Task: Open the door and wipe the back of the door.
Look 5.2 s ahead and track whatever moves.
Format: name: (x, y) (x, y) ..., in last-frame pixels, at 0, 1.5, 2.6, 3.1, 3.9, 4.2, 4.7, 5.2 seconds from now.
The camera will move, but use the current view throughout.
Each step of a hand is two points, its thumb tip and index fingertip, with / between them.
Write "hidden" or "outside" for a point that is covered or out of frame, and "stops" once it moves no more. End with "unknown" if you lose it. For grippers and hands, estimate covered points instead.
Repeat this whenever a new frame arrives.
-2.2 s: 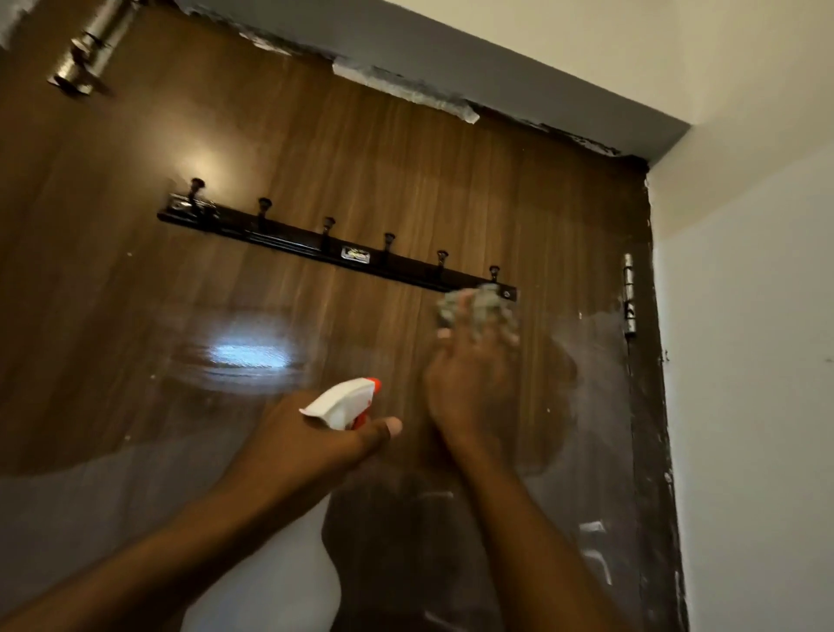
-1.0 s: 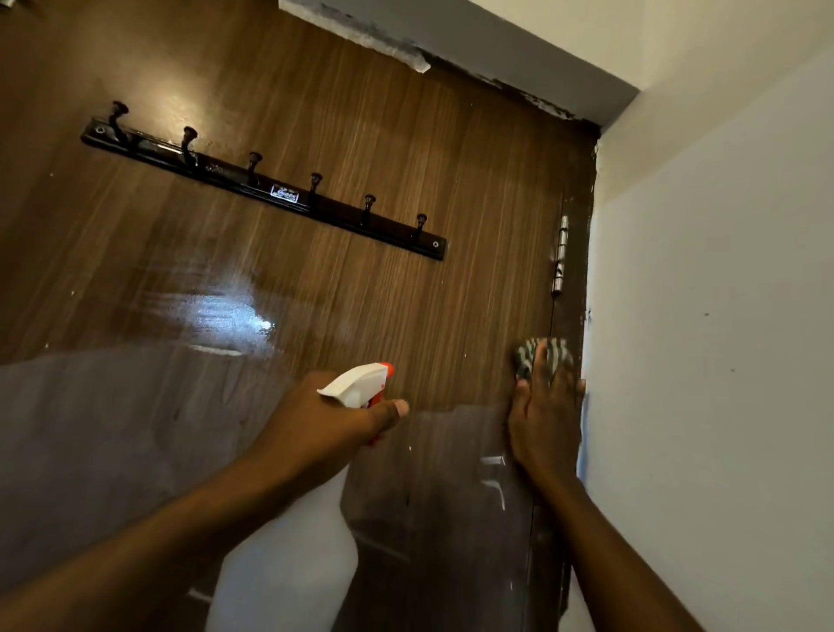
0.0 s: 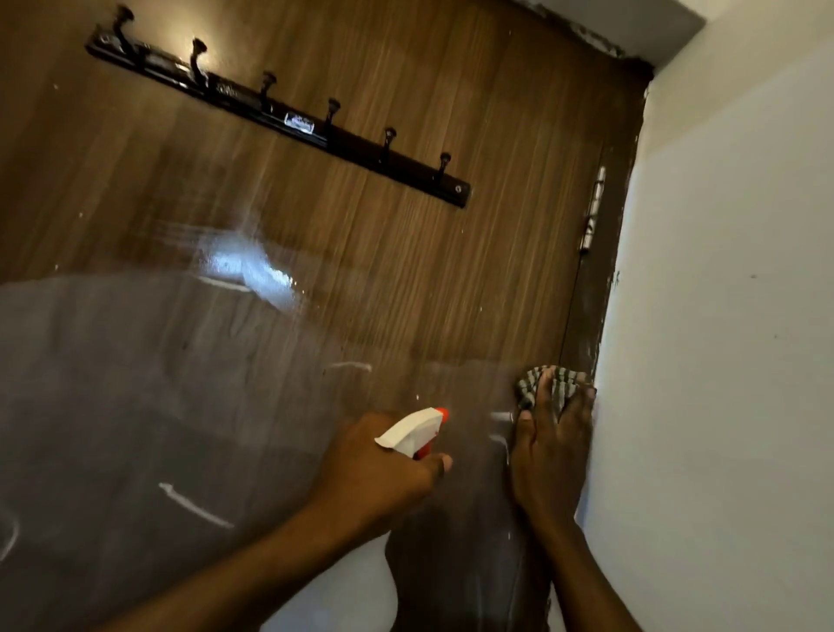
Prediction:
white spray bottle with red nozzle: (361, 563) outside outside outside outside outside outside outside
striped cleaning cloth: (553, 388) (296, 383) outside outside outside outside (62, 362) (208, 410)
left hand: (449, 440)/(411, 397) (97, 403)/(80, 369) outside outside outside outside outside outside
right hand: (526, 409)/(561, 369) (293, 415)/(296, 368) outside outside outside outside (12, 390)/(62, 346) (158, 434)/(213, 398)

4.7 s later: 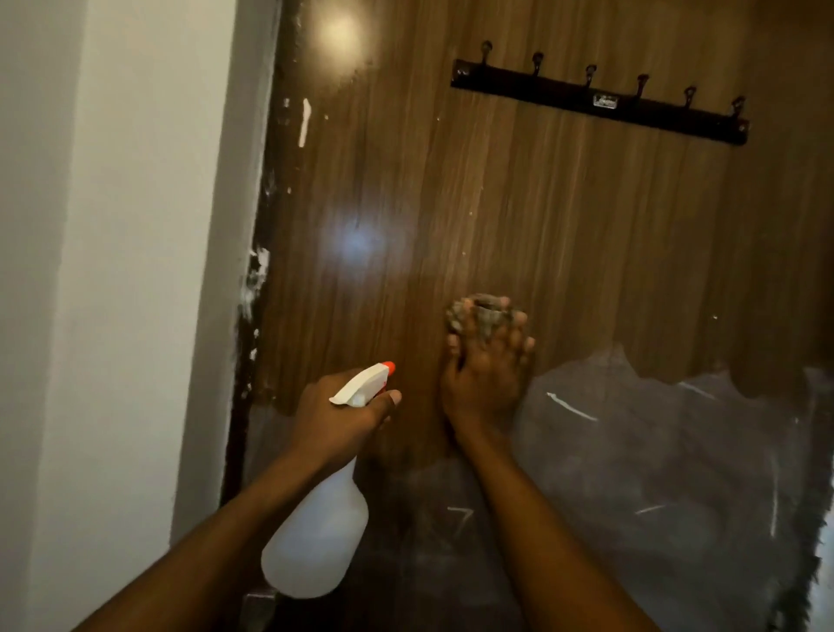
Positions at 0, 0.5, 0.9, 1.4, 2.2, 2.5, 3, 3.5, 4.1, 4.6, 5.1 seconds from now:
white spray bottle with red nozzle: (332, 491) (454, 496) (507, 512) (627, 541) (734, 571) (729, 584) outside outside outside outside outside
striped cleaning cloth: (485, 317) (575, 339) (671, 370) (753, 373) (744, 427) (815, 356) (811, 479) (703, 467) (540, 475) (458, 486) (387, 450)
left hand: (398, 393)/(377, 375) (509, 409)/(478, 391) (558, 423)/(521, 399) (684, 454)/(613, 429) (779, 499)/(725, 457) (771, 503)/(707, 463) (741, 619)/(664, 577) (652, 598)/(610, 565) (547, 604)/(511, 576) (429, 604)/(397, 572) (331, 580)/(294, 562)
right hand: (461, 338)/(479, 306) (548, 358)/(569, 332) (644, 384)/(668, 359) (726, 385)/(750, 363) (729, 447)/(744, 408) (785, 374)/(808, 345) (776, 491)/(818, 470) (683, 488)/(691, 453) (536, 506)/(533, 464) (453, 513)/(448, 474) (381, 478)/(379, 438)

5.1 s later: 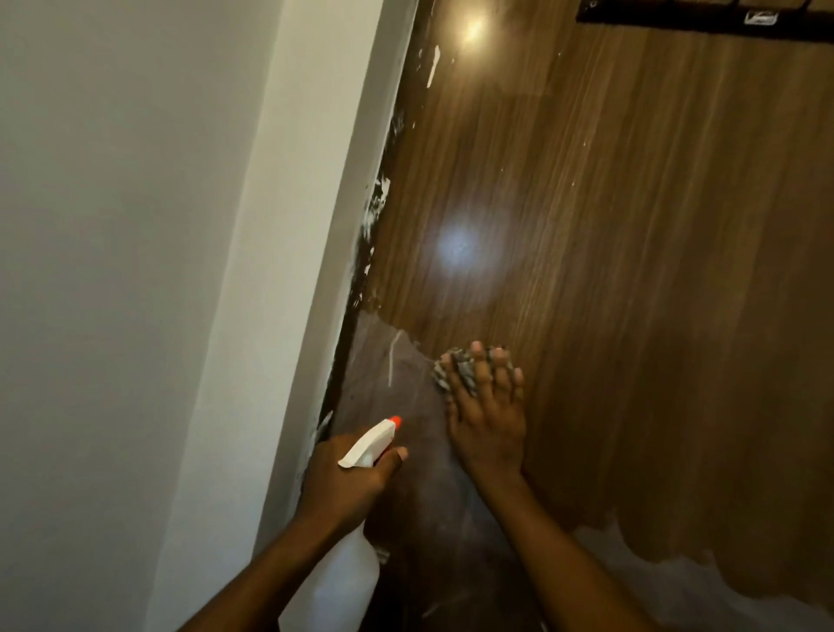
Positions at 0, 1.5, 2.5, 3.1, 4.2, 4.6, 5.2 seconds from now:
white spray bottle with red nozzle: (345, 545) (250, 577) outside outside outside outside outside
striped cleaning cloth: (467, 370) (398, 456) (724, 529) (810, 578) outside outside outside
left hand: (404, 444)/(373, 433) (316, 470)/(305, 450) (506, 564)/(477, 533) outside/(588, 595) outside outside outside
right hand: (458, 396)/(460, 356) (401, 482)/(385, 449) (682, 523)/(729, 514) (771, 576)/(819, 564) outside outside outside

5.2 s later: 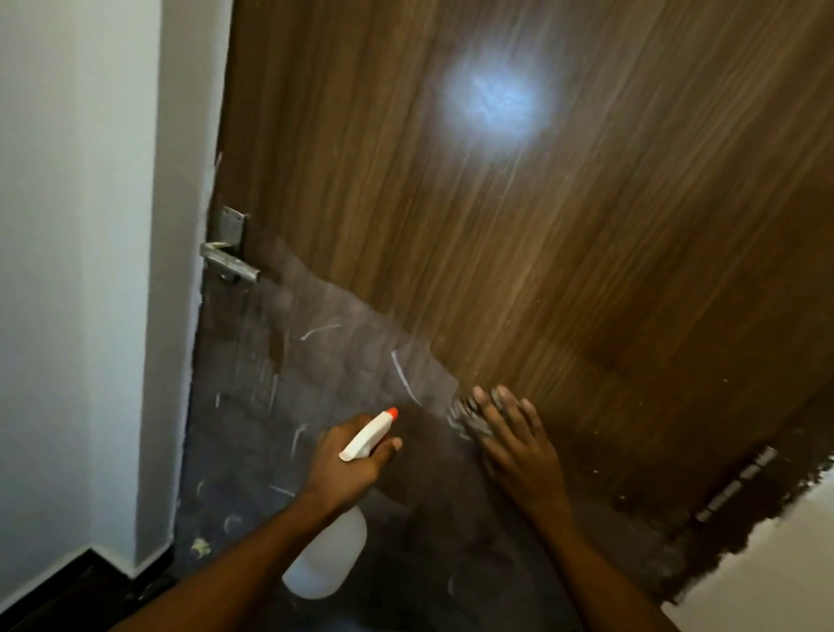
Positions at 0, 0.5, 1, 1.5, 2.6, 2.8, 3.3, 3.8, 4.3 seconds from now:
white spray bottle with red nozzle: (341, 521) (291, 482) (199, 419) (122, 362) (103, 325) (86, 312) (81, 320) (74, 348) (27, 341)
striped cleaning cloth: (473, 416) (418, 338) (340, 274) (293, 235) (214, 229) (200, 217) (279, 207) (198, 257) (246, 258)
left hand: (400, 439)/(388, 431) (346, 402)/(336, 400) (259, 340)/(251, 336) (192, 294)/(176, 284) (171, 260)/(162, 255) (159, 252)/(149, 250) (160, 257)/(152, 254) (152, 282)/(144, 281) (126, 276)/(122, 276)
right hand: (484, 435)/(473, 410) (418, 358)/(412, 326) (336, 302)/(337, 264) (290, 268)/(281, 229) (247, 244)/(212, 224) (217, 238)/(198, 223) (294, 223)/(279, 209) (212, 289)/(194, 252) (242, 289)/(243, 260)

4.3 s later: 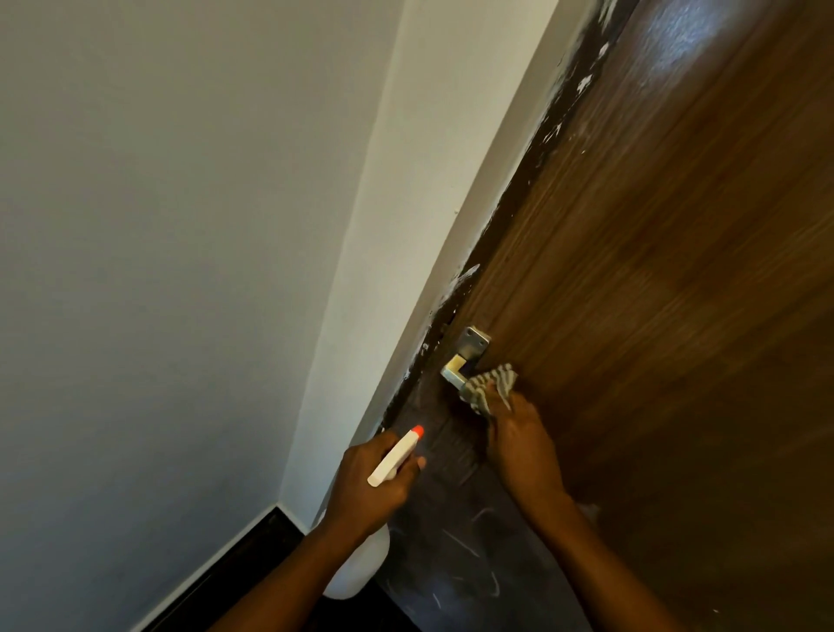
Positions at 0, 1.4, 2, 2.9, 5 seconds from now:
white spray bottle with red nozzle: (370, 534) (379, 528) (346, 488) (344, 471) hidden
striped cleaning cloth: (489, 387) (567, 446) (448, 456) (444, 363) hidden
left hand: (427, 457)/(416, 447) (429, 449)/(417, 437) (399, 417)/(386, 416) (377, 465)/(363, 461) unknown
right hand: (487, 423)/(486, 388) (567, 470)/(558, 442) (439, 463)/(481, 449) (433, 372)/(421, 353) unknown

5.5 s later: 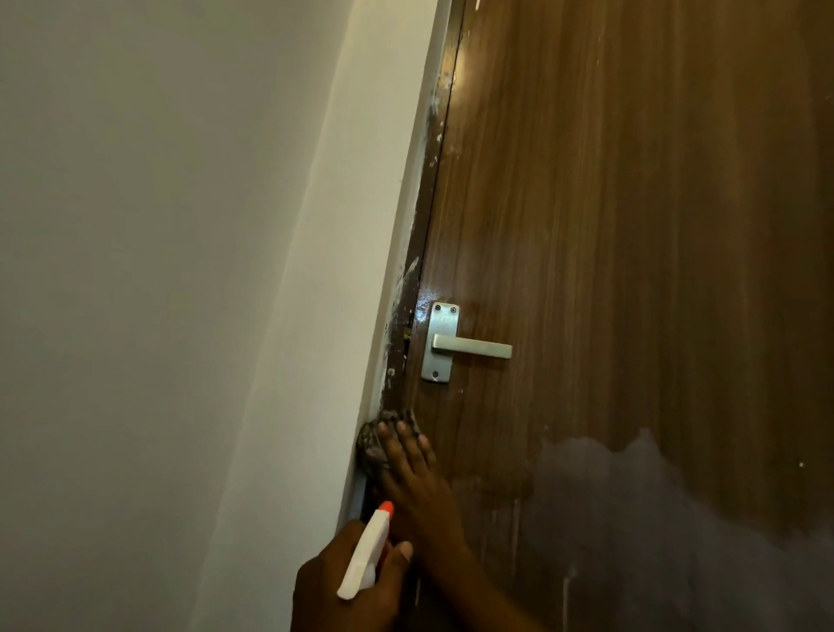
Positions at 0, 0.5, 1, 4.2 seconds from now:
white spray bottle with red nozzle: (362, 580) (417, 580) (510, 589) outside
striped cleaning cloth: (386, 439) (457, 432) (606, 437) outside
left hand: (407, 534)/(398, 504) (469, 545)/(443, 523) (551, 575)/(512, 538) outside
right hand: (374, 487)/(368, 445) (450, 472)/(454, 434) (583, 473)/(592, 433) outside

